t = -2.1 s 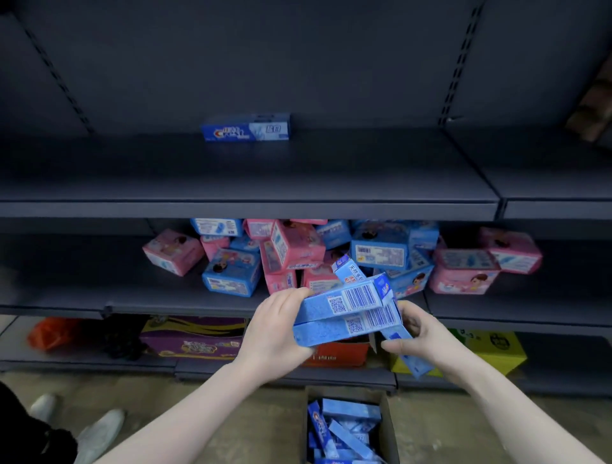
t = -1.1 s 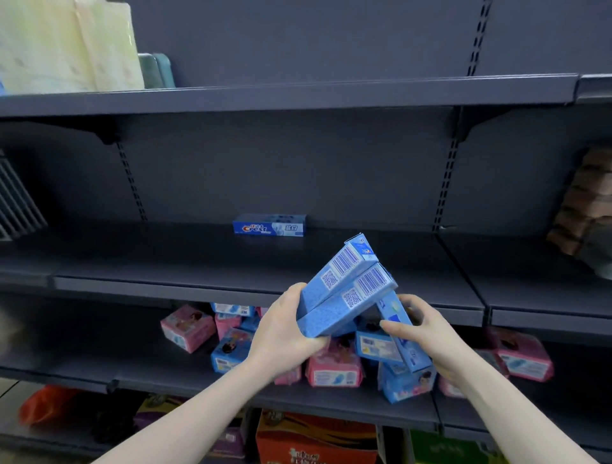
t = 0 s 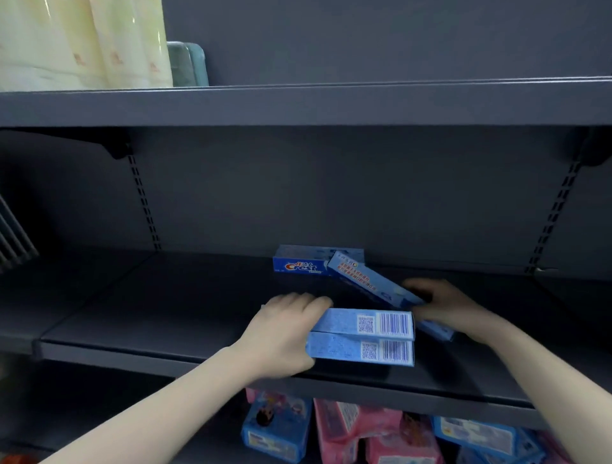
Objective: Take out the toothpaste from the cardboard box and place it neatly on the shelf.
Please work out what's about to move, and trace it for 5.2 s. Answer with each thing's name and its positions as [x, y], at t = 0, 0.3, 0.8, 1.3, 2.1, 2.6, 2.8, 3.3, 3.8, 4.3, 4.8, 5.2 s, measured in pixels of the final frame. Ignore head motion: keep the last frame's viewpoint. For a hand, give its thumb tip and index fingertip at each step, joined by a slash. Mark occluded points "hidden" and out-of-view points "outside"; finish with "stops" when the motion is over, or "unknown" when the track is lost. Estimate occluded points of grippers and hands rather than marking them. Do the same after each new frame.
blue Crest toothpaste box: [387, 292] [349, 290] [338, 291] [325, 287] [318, 272] [313, 269] [308, 264] stops
blue Crest toothpaste box: [349, 322] [341, 326] [335, 323] [333, 325] [333, 310] [324, 306] [320, 306] [323, 308] [333, 297] [339, 304] [341, 299] [337, 312]
blue Crest toothpaste box: [349, 349] [339, 348] [332, 344] [330, 346] [329, 329] [320, 326] [318, 327] [320, 333] [318, 316] [311, 322] [311, 333] [306, 336]
left hand: [311, 346]/[328, 308] [307, 353]/[322, 311] [303, 350]/[316, 307] [301, 352]/[314, 309] [298, 340]/[312, 295] [293, 327]/[307, 287] [294, 326]/[307, 285] [286, 343]/[303, 296] [287, 323]/[292, 298] [273, 315]/[285, 301] [265, 322]/[282, 311] [262, 327]/[279, 314]
right hand: [398, 315]/[391, 297] [362, 308]/[354, 296] [369, 313]/[364, 296] [366, 303]/[369, 290] [355, 278]/[367, 281] [363, 261]/[356, 270] [363, 277]/[348, 279] [358, 323]/[350, 300] [375, 279]/[365, 292] [379, 275]/[367, 282] [389, 270]/[384, 287] [378, 285]/[377, 304]

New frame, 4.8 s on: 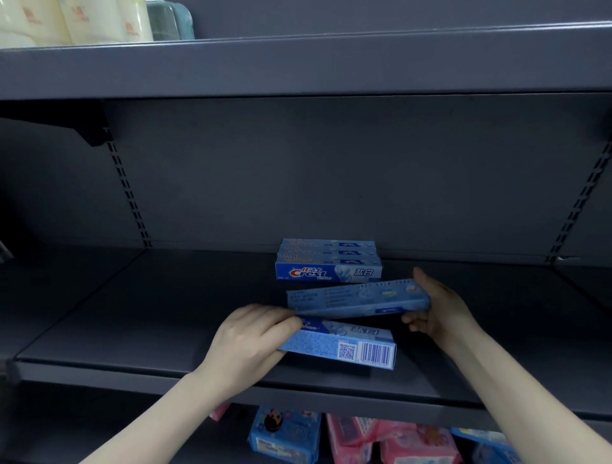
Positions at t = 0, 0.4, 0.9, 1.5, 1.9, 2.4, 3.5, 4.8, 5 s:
blue Crest toothpaste box: [358, 299] [353, 314] [344, 308] [333, 305] [334, 302] [333, 288] [329, 274] stops
blue Crest toothpaste box: [330, 342] [324, 345] [322, 342] [328, 346] [327, 343] [333, 332] [330, 315] [333, 309] [333, 306]
left hand: [277, 331]/[296, 319] [273, 337]/[292, 322] [273, 338]/[289, 321] [287, 342]/[302, 325] [287, 349]/[300, 324] [303, 336]/[310, 315] [302, 318]/[297, 290] [277, 297]/[276, 288] [278, 291]/[271, 285]
right hand: [412, 267]/[406, 285] [398, 283]/[399, 304] [388, 311]/[386, 291] [378, 296]/[378, 296] [379, 311]/[380, 292] [373, 291]/[378, 273] [372, 326]/[367, 302] [382, 301]/[387, 294] [386, 285]/[387, 288]

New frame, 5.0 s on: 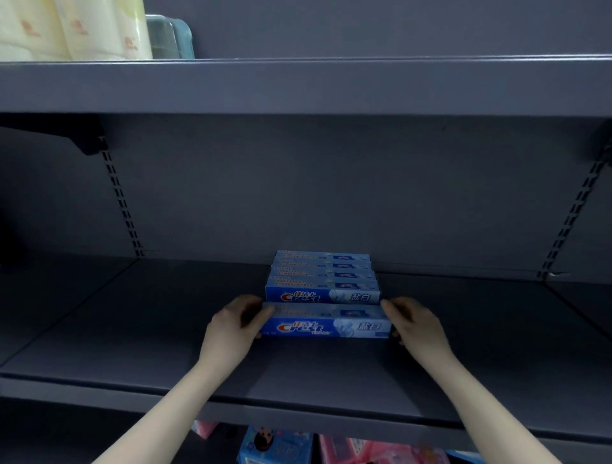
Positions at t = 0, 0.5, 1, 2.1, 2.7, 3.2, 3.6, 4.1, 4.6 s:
blue Crest toothpaste box: [326, 321] [324, 314] [322, 304] stops
left hand: [271, 305]/[264, 299] [271, 308]/[264, 284] [267, 298]/[263, 277] [371, 448]/[326, 386] outside outside outside outside outside
right hand: [380, 300]/[381, 303] [359, 315]/[380, 289] [357, 305]/[369, 284] outside/[456, 414] outside outside outside outside outside

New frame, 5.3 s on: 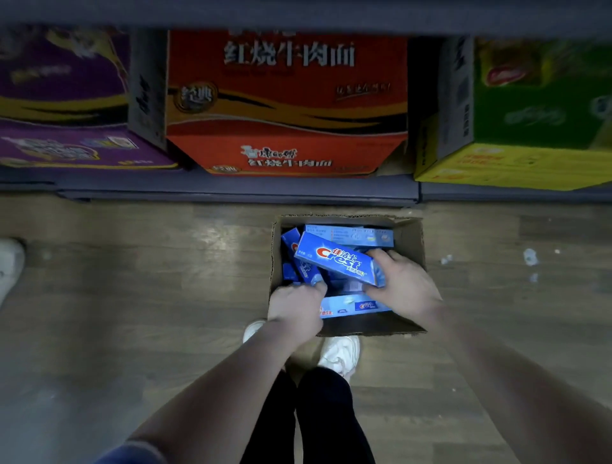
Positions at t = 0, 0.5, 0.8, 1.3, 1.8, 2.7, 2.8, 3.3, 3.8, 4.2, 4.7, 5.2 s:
blue Crest toothpaste box: [344, 305] [335, 275] hidden hidden hidden hidden hidden hidden hidden hidden hidden hidden
blue Crest toothpaste box: [338, 259] [377, 202] hidden hidden hidden hidden hidden hidden hidden hidden hidden hidden
left hand: [313, 306]/[319, 284] [288, 296]/[266, 256] [191, 356]/[124, 214] unknown
right hand: [362, 283]/[365, 250] [425, 246]/[435, 169] unknown

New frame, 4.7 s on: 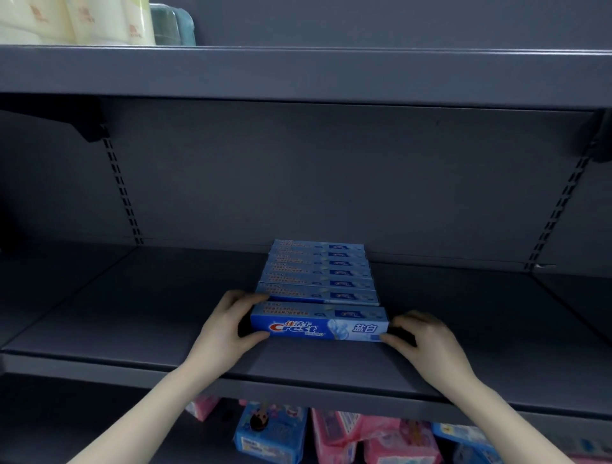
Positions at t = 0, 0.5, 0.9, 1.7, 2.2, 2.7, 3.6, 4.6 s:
blue Crest toothpaste box: [320, 322] [316, 316] [315, 317] [294, 308] stops
left hand: [267, 332]/[267, 294] [263, 323]/[262, 283] [270, 330]/[259, 277] outside/[409, 422] outside outside outside outside
right hand: [382, 334]/[387, 327] [378, 327]/[383, 324] [380, 333]/[390, 321] outside/[481, 461] outside outside outside outside

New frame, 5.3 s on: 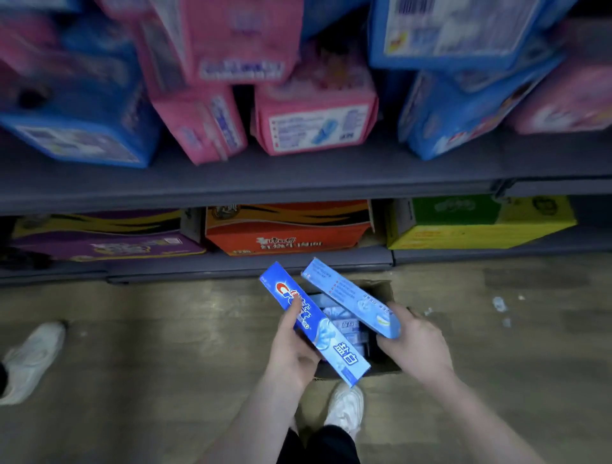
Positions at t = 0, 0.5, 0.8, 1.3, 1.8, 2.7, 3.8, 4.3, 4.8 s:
left hand: [305, 296]/[318, 303] [295, 259]/[316, 240] unknown
right hand: [380, 334]/[382, 302] [453, 327]/[438, 225] unknown

